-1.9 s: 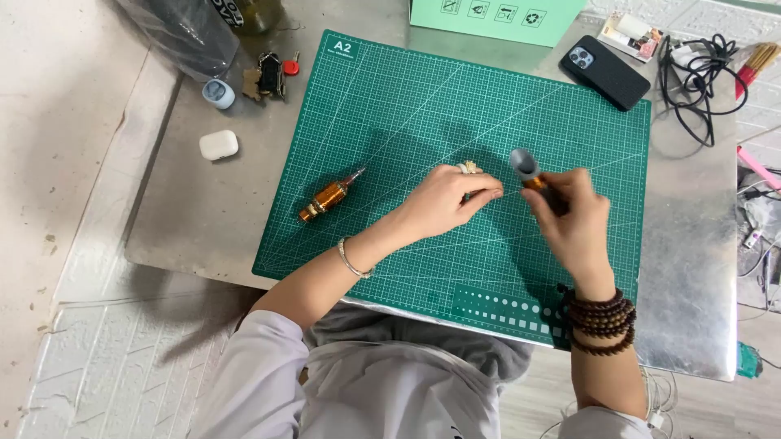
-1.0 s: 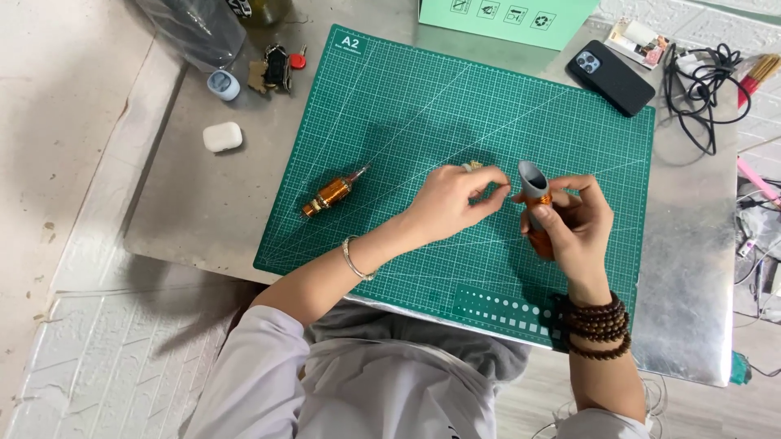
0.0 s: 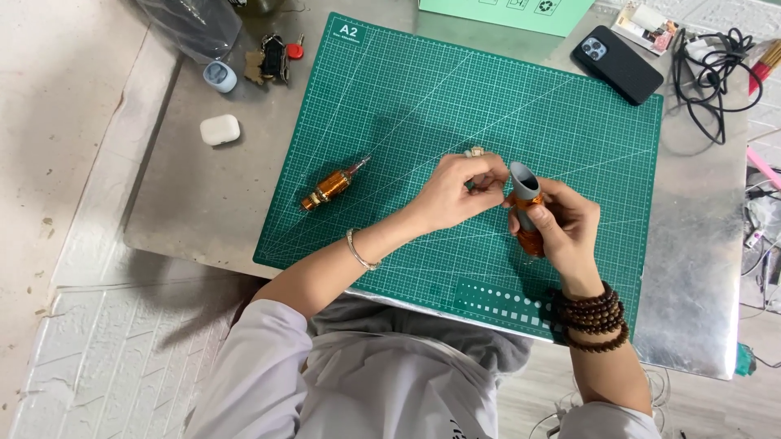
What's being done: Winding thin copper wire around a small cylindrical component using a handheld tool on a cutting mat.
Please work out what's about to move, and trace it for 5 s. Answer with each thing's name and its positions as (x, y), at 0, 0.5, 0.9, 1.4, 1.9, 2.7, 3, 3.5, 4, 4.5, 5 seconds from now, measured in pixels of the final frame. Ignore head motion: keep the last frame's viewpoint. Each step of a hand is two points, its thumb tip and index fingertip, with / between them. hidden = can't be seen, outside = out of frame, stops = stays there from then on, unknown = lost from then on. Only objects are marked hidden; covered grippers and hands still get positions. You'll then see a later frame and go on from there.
grey plastic tube wound with copper wire: (527, 211) (547, 217) (572, 224) (636, 233) (689, 241) (732, 262) (738, 230) (532, 203) (531, 202) (517, 208) (566, 210)
left hand: (501, 186)/(513, 186) (487, 169)/(490, 175) (473, 154)/(472, 159) (455, 136)/(451, 143) (449, 134)/(442, 143) (447, 134)/(438, 140) (448, 141)/(442, 151) (507, 184)/(523, 172) (500, 184)/(504, 187) (498, 188)/(505, 193) (508, 200)/(516, 199)
right hand: (528, 204)/(517, 181) (558, 215)/(536, 187) (590, 223)/(560, 202) (672, 235)/(632, 204) (734, 246)/(701, 202) outside (774, 216)/(772, 190) (533, 199)/(527, 179) (531, 195)/(537, 170) (507, 220)/(510, 212) (571, 209)/(587, 204)

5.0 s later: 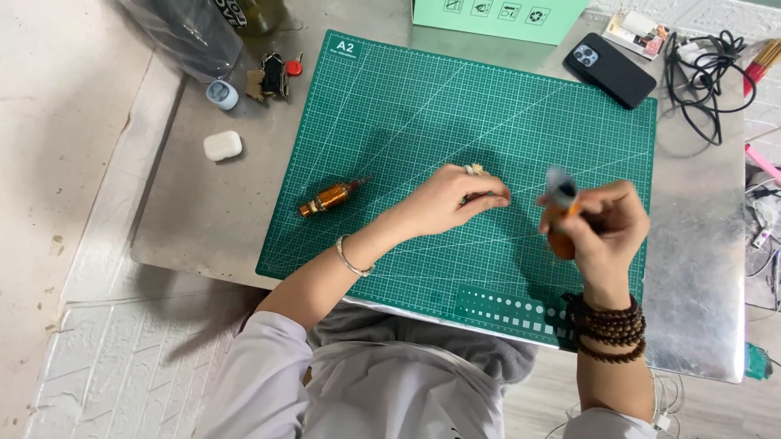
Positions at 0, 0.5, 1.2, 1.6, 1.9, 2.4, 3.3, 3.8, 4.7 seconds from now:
grey plastic tube wound with copper wire: (560, 213) (525, 250) (548, 187) (512, 243) (515, 249) (524, 253) (544, 231) (549, 234) (531, 226)
left hand: (504, 205)/(512, 204) (501, 210)/(516, 214) (503, 205)/(509, 205) (502, 209)/(502, 212) (498, 233)/(495, 231) (505, 221)/(506, 229) (494, 200)/(505, 195) (484, 178)/(473, 185) (508, 207)/(518, 198)
right hand: (565, 213)/(581, 207) (507, 270)/(510, 246) (534, 195)/(556, 183) (504, 260)/(505, 242) (508, 268)/(507, 251) (517, 267)/(512, 244) (549, 225)/(539, 209) (557, 226)/(542, 212) (536, 216)/(526, 202)

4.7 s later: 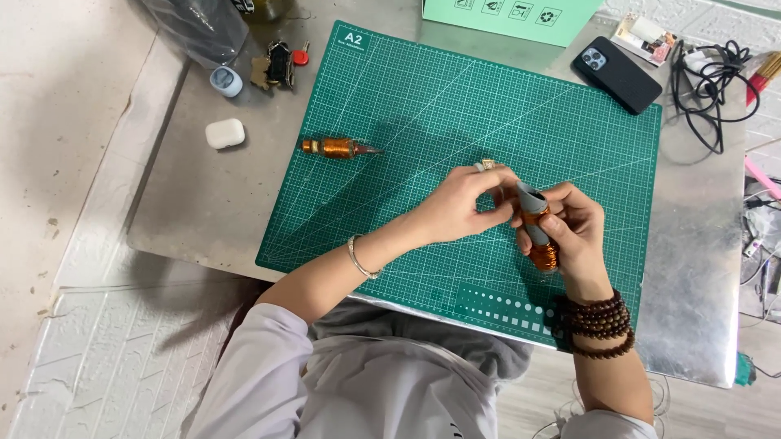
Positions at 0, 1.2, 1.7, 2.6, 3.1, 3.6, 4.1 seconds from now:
grey plastic tube wound with copper wire: (537, 227) (565, 231) (581, 239) (657, 252) (714, 262) (731, 287) (608, 229)
left hand: (514, 207)/(526, 198) (478, 166)/(476, 167) (461, 142)/(453, 147) (440, 129)/(432, 134) (433, 125)/(423, 131) (425, 123)/(414, 129) (474, 133)/(488, 110)
right hand: (543, 218)/(533, 203) (584, 220)/(567, 209) (603, 228)/(581, 215) (698, 244)/(671, 219) (761, 259)/(733, 224) (780, 292)/(777, 276) (629, 216)/(616, 210)

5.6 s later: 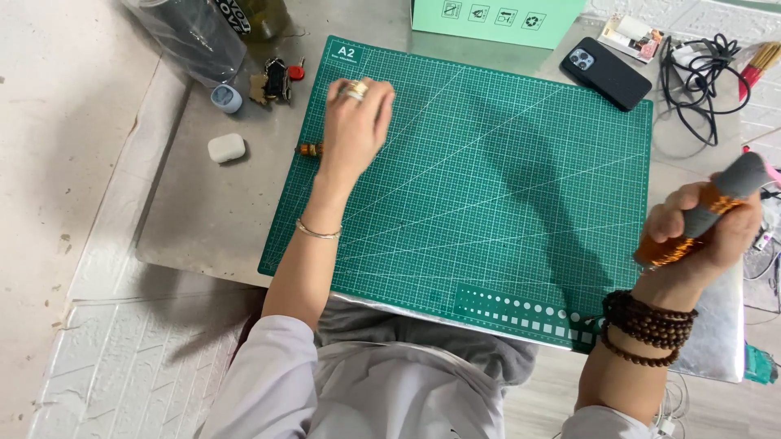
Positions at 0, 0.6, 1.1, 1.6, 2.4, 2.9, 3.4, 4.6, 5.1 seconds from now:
grey plastic tube wound with copper wire: (702, 217) (723, 216) (732, 226) (703, 213) (545, 214) (520, 243) (519, 219) (530, 195) (562, 219)
left hand: (390, 95)/(394, 95) (385, 113)/(389, 113) (382, 144)/(384, 147) (395, 132)/(406, 109) (509, 188)/(515, 183) (511, 206)/(515, 211) (504, 200)/(508, 206) (506, 208)/(499, 213) (519, 213)/(525, 216)
right hand: (737, 216)/(709, 185) (770, 213)/(729, 191) (776, 219)/(751, 191) (740, 207)/(719, 184) (556, 196)/(544, 188) (508, 262)/(506, 239) (504, 233)/(516, 210) (519, 207)/(539, 194) (574, 209)/(579, 198)

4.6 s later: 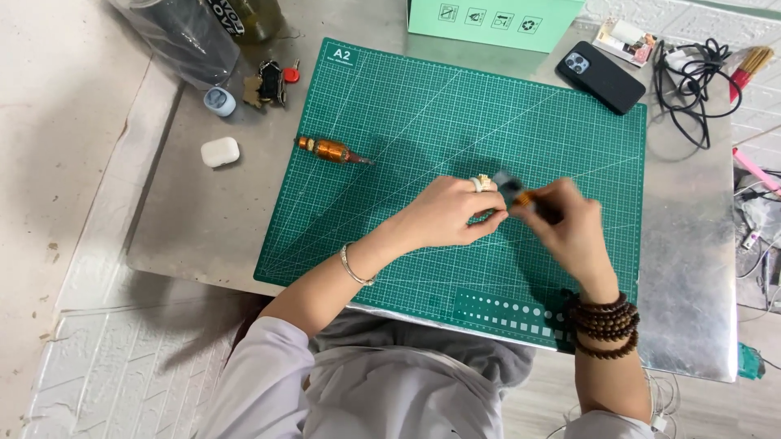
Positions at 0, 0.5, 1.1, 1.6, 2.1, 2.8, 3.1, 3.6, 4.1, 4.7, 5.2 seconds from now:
grey plastic tube wound with copper wire: (527, 200) (560, 225) (561, 205) (555, 198) (546, 189) (489, 248) (491, 228) (496, 232) (504, 227) (496, 218) (501, 225)
copper-wound motor armature: (331, 150) (331, 150) (331, 150) (331, 150) (331, 150) (331, 150) (331, 150) (350, 148) (482, 133) stops
left hand: (504, 215)/(497, 219) (518, 220)/(523, 222) (510, 200)/(515, 203) (507, 193)/(513, 190) (509, 202)/(514, 201) (488, 197)/(491, 188) (443, 213)/(433, 218) (360, 160)/(364, 153) (494, 152)/(497, 153) (481, 224)/(472, 209) (473, 217)/(470, 193)
right hand: (517, 213)/(536, 199) (572, 216)/(577, 204) (563, 190)/(562, 182) (546, 190)/(557, 178) (532, 186)/(550, 175) (480, 238)/(468, 231) (497, 207)/(481, 207) (499, 209)/(482, 211) (513, 204)/(487, 201) (505, 197)/(488, 190) (505, 202)/(488, 193)

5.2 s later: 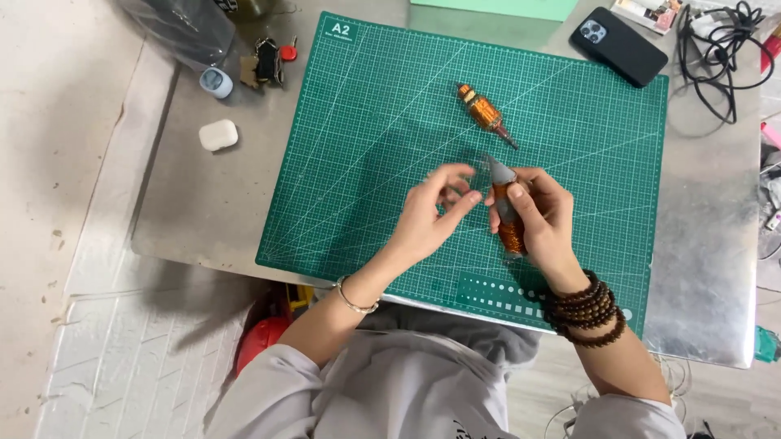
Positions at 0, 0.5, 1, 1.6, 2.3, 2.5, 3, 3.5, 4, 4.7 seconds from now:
grey plastic tube wound with copper wire: (506, 207) (501, 210) (497, 228) (498, 228) (511, 204) (487, 215) (477, 263) (499, 241) (503, 240) (496, 229)
left hand: (478, 199)/(475, 174) (466, 180)/(459, 152) (475, 197)/(491, 187) (469, 202)/(477, 178) (430, 206)/(447, 211) (444, 205)/(460, 203) (474, 195)/(478, 192) (467, 212)/(493, 197) (472, 205)/(482, 202) (467, 222)/(464, 228)
right hand: (512, 183)/(493, 174) (503, 191)/(488, 183) (505, 204)/(477, 206) (506, 205)/(481, 198) (512, 186)/(499, 174) (479, 221)/(466, 214) (474, 272)/(455, 267) (500, 227)/(481, 213) (504, 226)/(488, 211) (484, 236)/(475, 223)

